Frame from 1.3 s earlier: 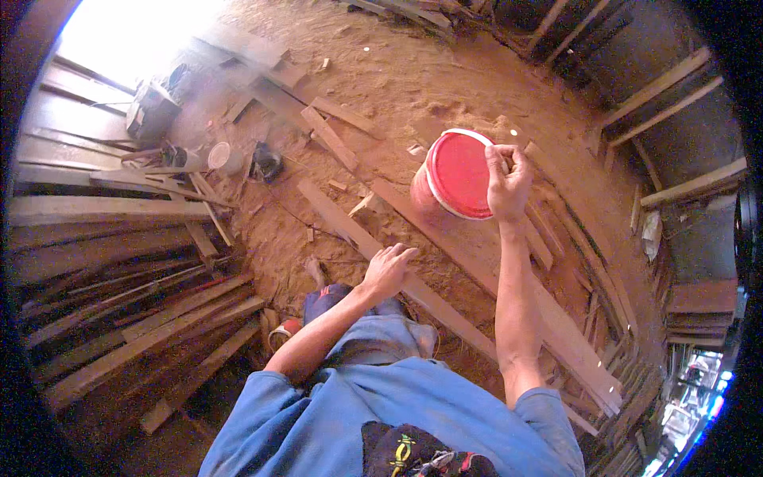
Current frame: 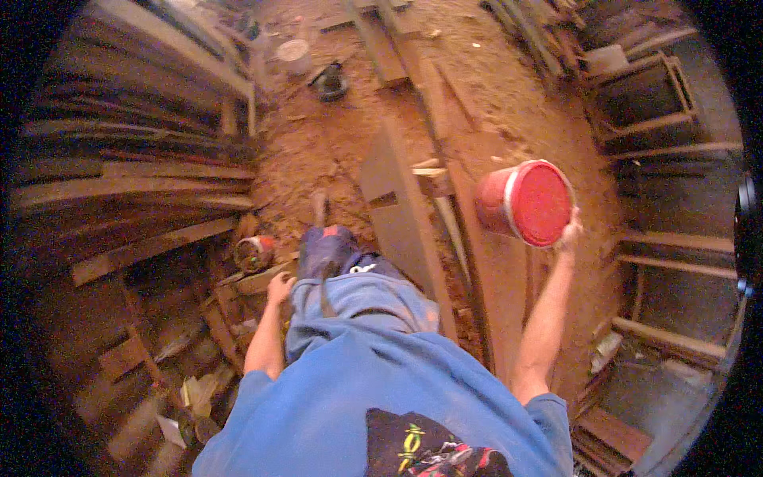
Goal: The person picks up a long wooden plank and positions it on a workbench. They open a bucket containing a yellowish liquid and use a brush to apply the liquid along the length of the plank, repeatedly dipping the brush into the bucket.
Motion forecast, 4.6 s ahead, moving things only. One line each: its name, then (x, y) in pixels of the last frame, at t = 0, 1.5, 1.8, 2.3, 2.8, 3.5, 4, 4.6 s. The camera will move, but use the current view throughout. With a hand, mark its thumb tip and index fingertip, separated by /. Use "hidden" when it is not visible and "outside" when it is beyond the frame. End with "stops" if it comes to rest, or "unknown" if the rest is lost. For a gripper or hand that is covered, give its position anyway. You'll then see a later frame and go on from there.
thin wooden stick: hidden hidden hidden (357, 212) (332, 171) (351, 128) (363, 117) (353, 133)
left hand: (296, 279)/(289, 274) (326, 281)/(312, 270) (316, 257)/(302, 241) (301, 230)/(290, 221) (304, 233)/(294, 228) (315, 172)/(327, 184) (301, 154)/(308, 155) (281, 158)/(291, 149)
right hand: (576, 206)/(563, 200) (439, 229)/(446, 221) (358, 233)/(363, 230) (360, 214)/(364, 209) (335, 187)/(337, 186) (338, 146)/(341, 143) (355, 116)/(371, 100) (327, 141)/(333, 138)

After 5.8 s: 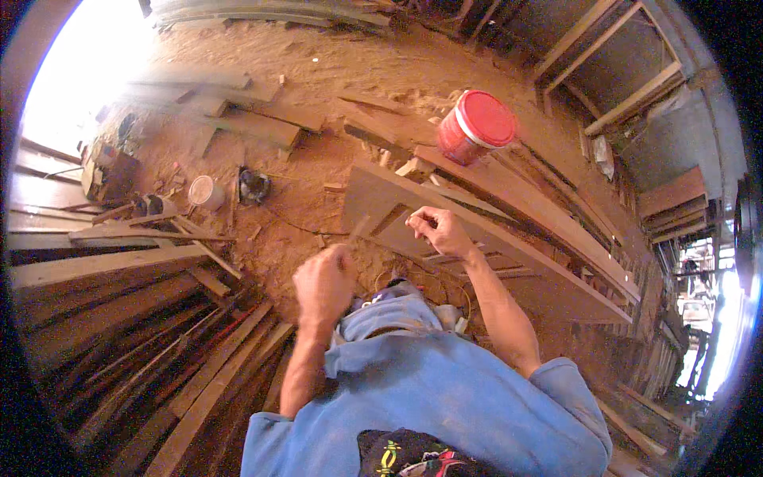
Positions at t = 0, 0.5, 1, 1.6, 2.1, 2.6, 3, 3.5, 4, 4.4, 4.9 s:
red plastic bucket with white rim: (471, 131) (471, 131) (471, 131) (471, 131) (471, 131) (470, 128) (476, 125) (455, 133) (371, 233) (321, 241) (292, 243)
round red bucket lid: (488, 118) (488, 118) (480, 119) (461, 82) (372, 109) stops
thin wooden stick: (415, 224) (469, 268) (487, 304) (493, 275) (501, 264) (488, 263) (485, 271) (506, 259) (415, 223) (328, 235) (301, 247)
left hand: (342, 256)/(342, 256) (421, 189)/(418, 162) (465, 142)/(470, 136) (454, 108)/(454, 102) (374, 134)/(373, 127) (449, 114)/(435, 117) (449, 111)/(439, 114) (395, 114)/(383, 114) (332, 238)/(318, 240) (299, 253)/(288, 251) (270, 251)/(260, 248)
right hand: (411, 220)/(407, 218) (495, 234)/(492, 236) (508, 308)/(501, 306) (512, 291)/(508, 287) (506, 287)/(505, 286) (496, 284)/(495, 283) (491, 294)/(491, 293) (510, 271)/(509, 268) (437, 227)/(431, 220) (345, 232)/(349, 234) (318, 255)/(315, 249)

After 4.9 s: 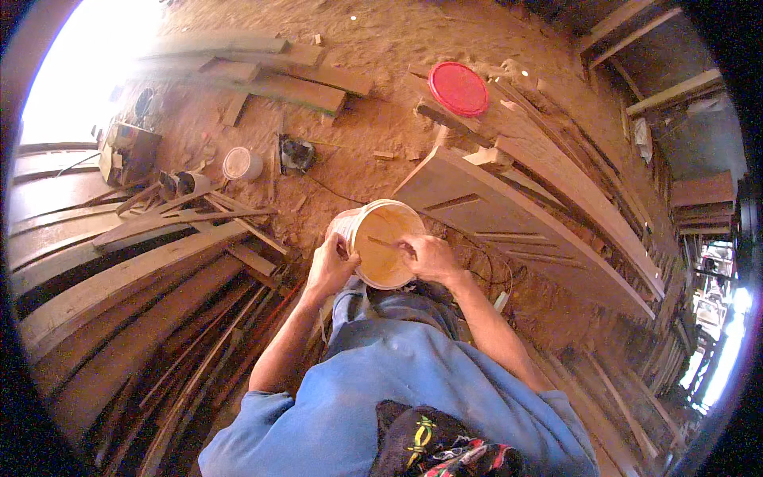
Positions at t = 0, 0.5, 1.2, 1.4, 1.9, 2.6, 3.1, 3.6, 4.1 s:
red plastic bucket with white rim: (381, 243) (399, 217) (411, 213) (412, 211) (409, 210) (399, 216) (400, 218) (403, 220) (406, 213)
thin wooden stick: (385, 243) (415, 228) (428, 220) (432, 219) (427, 213) (507, 207) (500, 198) (492, 191) (503, 201)
left hand: (358, 254)/(344, 249) (367, 232)/(354, 228) (378, 228)/(366, 229) (379, 226)/(368, 227) (372, 226)/(362, 227) (354, 229)/(346, 228) (356, 232)/(348, 230) (362, 234)/(353, 231) (366, 228)/(358, 229)
right hand: (405, 253)/(401, 245) (435, 245)/(431, 235) (441, 235)/(440, 232) (435, 236)/(435, 226) (437, 232)/(434, 226) (500, 222)/(505, 220) (494, 211)/(497, 210) (486, 209)/(490, 208) (495, 215)/(499, 213)

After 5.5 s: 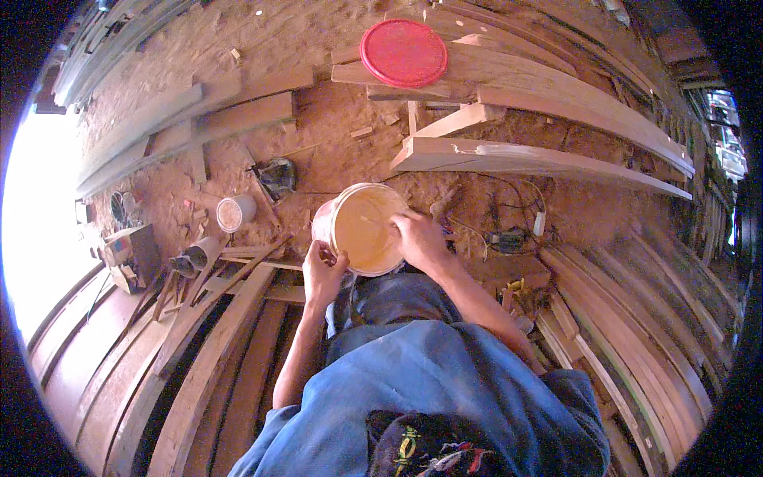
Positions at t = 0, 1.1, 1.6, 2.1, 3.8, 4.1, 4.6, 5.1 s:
thin wooden stick: (391, 227) (373, 235) (378, 227) (383, 220) (481, 163) (490, 159) (448, 154) (426, 153)
left hand: (344, 253)/(331, 253) (344, 253)/(330, 254) (341, 249)/(327, 253) (343, 247)/(330, 250) (327, 250)/(318, 252) stops
right hand: (394, 226)/(395, 220) (393, 239)/(393, 231) (392, 238)/(396, 229) (397, 232)/(400, 224) (483, 176)/(484, 172) (490, 173)/(493, 172) (448, 170)/(451, 167) (429, 169)/(433, 166)

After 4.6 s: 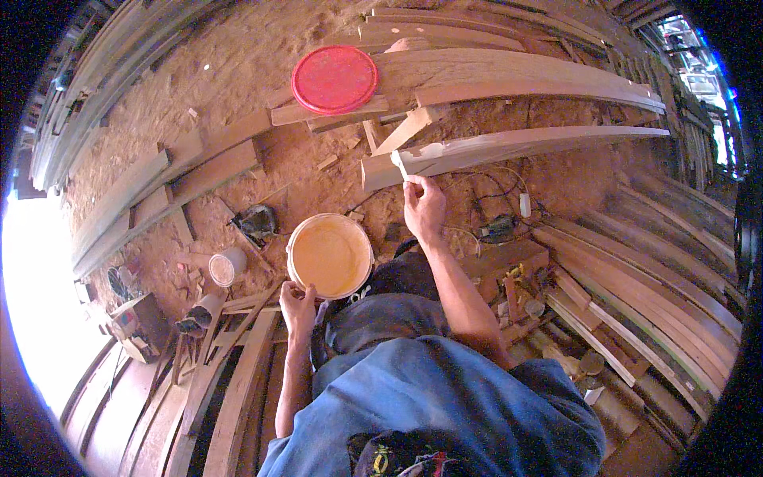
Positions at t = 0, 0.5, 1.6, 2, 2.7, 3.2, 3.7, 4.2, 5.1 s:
red plastic bucket with white rim: (330, 255) (328, 256) (322, 255) (330, 256) (332, 256) (329, 255) (326, 256) (327, 252) (371, 265)
thin wooden stick: (401, 167) (379, 172) (507, 153) (526, 144) (494, 148) (444, 158) (368, 177) (458, 160) (558, 143)
left hand: (311, 285)/(303, 286) (310, 285)/(302, 288) (303, 284)/(296, 284) (309, 282)/(301, 282) (312, 282)/(303, 283) (310, 284)/(302, 285) (309, 284)/(302, 287) (308, 280)/(300, 280) (357, 299)/(358, 299)
right hand: (405, 183)/(408, 179) (386, 186)/(389, 183) (502, 170)/(506, 170) (527, 158)/(529, 156) (490, 163)/(493, 162) (445, 176)/(449, 173) (382, 192)/(386, 188) (456, 180)/(457, 177) (556, 156)/(557, 156)

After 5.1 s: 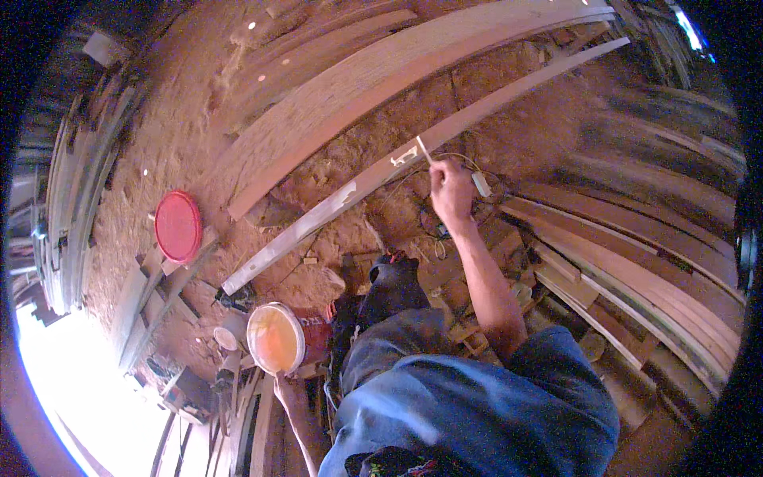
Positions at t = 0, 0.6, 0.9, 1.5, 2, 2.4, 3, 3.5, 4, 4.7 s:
red plastic bucket with white rim: (286, 337) (298, 333) (292, 338) (281, 354) (276, 361) (273, 360) (282, 341) (309, 328) (317, 322) (319, 326)
thin wooden stick: (426, 151) (361, 199) (367, 194) (352, 202) (259, 277) (236, 288) (423, 148) (410, 157) (333, 211) (314, 217)
left hand: (280, 368)/(283, 367) (297, 362)/(299, 364) (293, 366)/(294, 369) (288, 380)/(288, 383) (283, 385)/(283, 388) (281, 386)/(281, 386) (283, 367)/(281, 364) (308, 357)/(307, 359) (316, 353)/(314, 357) (326, 355)/(324, 358)
right hand: (427, 172)/(429, 169) (366, 216)/(368, 213) (372, 213)/(374, 211) (357, 221)/(360, 218) (271, 286)/(270, 282) (251, 296)/(253, 294) (429, 162)/(432, 160) (419, 174)/(421, 171) (355, 222)/(359, 221) (324, 231)/(326, 226)

